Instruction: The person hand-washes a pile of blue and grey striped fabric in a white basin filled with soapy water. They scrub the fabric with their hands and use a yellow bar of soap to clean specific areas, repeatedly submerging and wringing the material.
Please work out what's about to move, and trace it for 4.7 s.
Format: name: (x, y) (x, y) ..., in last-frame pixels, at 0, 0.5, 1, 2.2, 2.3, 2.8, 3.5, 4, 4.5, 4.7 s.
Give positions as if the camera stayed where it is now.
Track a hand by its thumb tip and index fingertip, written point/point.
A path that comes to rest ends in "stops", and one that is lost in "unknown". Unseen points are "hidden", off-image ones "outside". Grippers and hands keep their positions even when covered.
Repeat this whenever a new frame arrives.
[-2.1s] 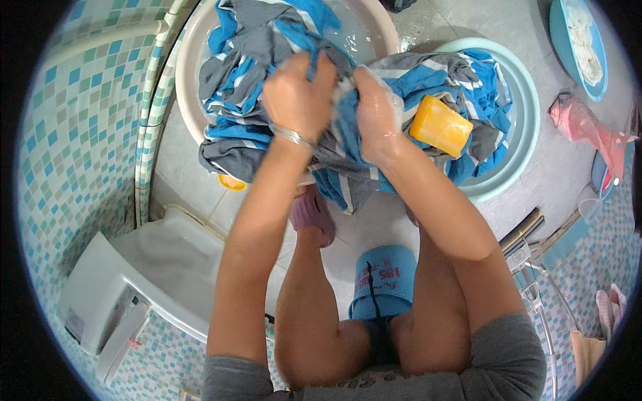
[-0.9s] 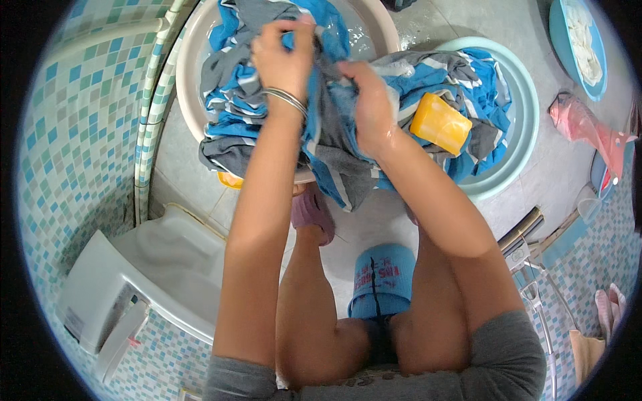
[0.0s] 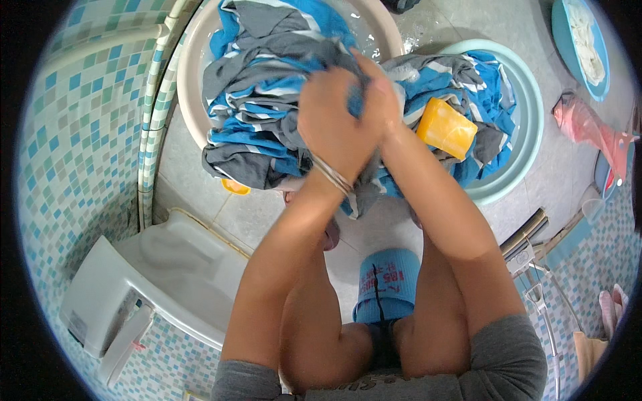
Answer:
blue and grey striped fabric: (296, 85) (311, 100) (319, 106) (311, 65) (317, 106) (315, 95) (322, 102) (322, 96) (330, 70) (321, 71)
left hand: (361, 73)/(343, 74) (262, 83)/(243, 65) (289, 97)/(272, 55) (346, 66)/(333, 83) (308, 41)/(295, 63) (309, 136)/(287, 108) (330, 136)/(326, 121) (332, 150)/(324, 129) (312, 72)/(308, 82) (339, 86)/(331, 99)
right hand: (344, 69)/(334, 60) (330, 87)/(355, 56) (363, 79)/(353, 72) (332, 62)/(327, 73) (324, 65)/(325, 72) (321, 161)/(317, 124) (413, 132)/(409, 130) (368, 62)/(340, 61) (320, 97)/(325, 99) (326, 82)/(333, 82)

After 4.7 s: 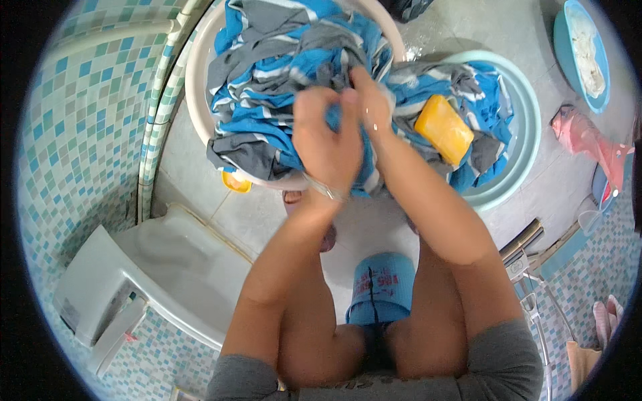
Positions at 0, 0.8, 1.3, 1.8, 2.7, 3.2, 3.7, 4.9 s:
blue and grey striped fabric: (326, 75) (298, 89) (320, 109) (307, 88) (319, 100) (337, 98) (324, 116) (344, 87)
left hand: (342, 91)/(334, 103) (286, 110)/(278, 74) (313, 60)/(299, 55) (368, 92)/(356, 99) (318, 152)/(283, 87) (328, 130)/(301, 101) (259, 192)/(251, 145) (326, 98)/(319, 69)
right hand: (330, 86)/(336, 86) (304, 87)/(302, 57) (322, 80)/(323, 76) (336, 83)/(338, 70) (343, 102)/(342, 89) (405, 88)/(402, 89) (391, 78)/(386, 79) (355, 70)/(340, 73)

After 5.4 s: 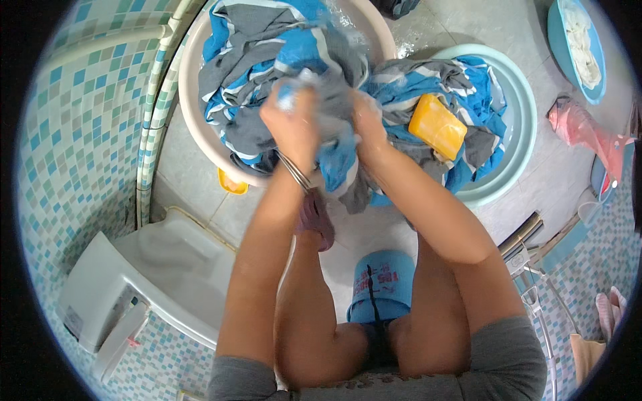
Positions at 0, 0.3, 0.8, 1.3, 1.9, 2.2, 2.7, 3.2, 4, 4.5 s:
blue and grey striped fabric: (336, 95) (332, 99) (330, 98) (331, 109) (304, 95) (316, 105) (292, 103) (314, 124) (309, 118) (318, 114)
left hand: (302, 90)/(303, 94) (321, 160)/(288, 118) (325, 122)/(303, 90) (307, 85)/(300, 89) (296, 132)/(291, 77) (279, 99)/(278, 79) (270, 77)/(265, 79) (309, 102)/(247, 81) (272, 81)/(267, 83) (294, 124)/(293, 81)
right hand: (341, 95)/(324, 93) (367, 83)/(362, 73) (336, 64)/(326, 60) (322, 90)/(312, 90) (315, 94)/(317, 56) (317, 73)/(315, 58) (291, 113)/(292, 105) (330, 72)/(347, 57) (297, 79)/(300, 82) (331, 103)/(342, 82)

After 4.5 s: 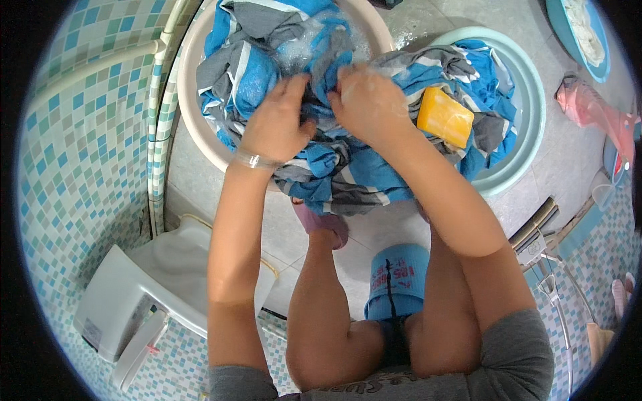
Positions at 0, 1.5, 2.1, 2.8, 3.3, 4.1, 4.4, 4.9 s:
blue and grey striped fabric: (323, 110) (303, 95) (329, 126) (305, 96) (342, 113) (412, 102) (411, 111) (349, 75)
yellow bar of soap: (445, 117) (445, 117) (445, 117) (445, 117) (429, 105) (471, 147) (508, 162) (433, 111)
left hand: (300, 122)/(295, 79) (284, 151)/(246, 99) (276, 89)/(267, 76) (319, 172)/(298, 109) (297, 135)/(288, 83) (350, 124)/(352, 77) (239, 187)/(170, 123) (278, 130)/(280, 44)
right hand: (335, 98)/(345, 76) (305, 94)/(321, 57) (302, 75)/(310, 65) (317, 150)/(309, 107) (429, 120)/(439, 69) (473, 161)/(474, 138) (499, 178)/(499, 145) (435, 126)/(450, 82)

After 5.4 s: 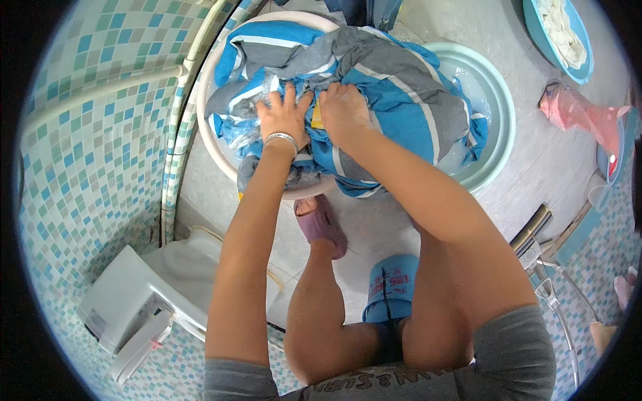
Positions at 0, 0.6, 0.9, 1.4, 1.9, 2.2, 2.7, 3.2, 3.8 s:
blue and grey striped fabric: (366, 95) (366, 98) (365, 96) (330, 88) (332, 111) (323, 119) (337, 102) (338, 105) (332, 111)
yellow bar of soap: (319, 112) (323, 116) (325, 119) (328, 123) (372, 119) (338, 92) (313, 143) (301, 136) (316, 151)
left hand: (302, 132)/(310, 93) (307, 106)/(310, 90) (307, 103)/(307, 91) (303, 114)/(312, 88) (330, 152)/(314, 151) (323, 157)/(324, 147) (298, 143)/(314, 133) (278, 150)/(307, 134) (312, 139)/(307, 132)
right hand: (337, 116)/(334, 96) (327, 103)/(327, 95) (325, 99)/(326, 95) (349, 129)/(338, 111) (378, 136)/(374, 103) (357, 104)/(343, 73) (331, 163)/(312, 127) (294, 150)/(297, 119) (344, 75)/(355, 39)

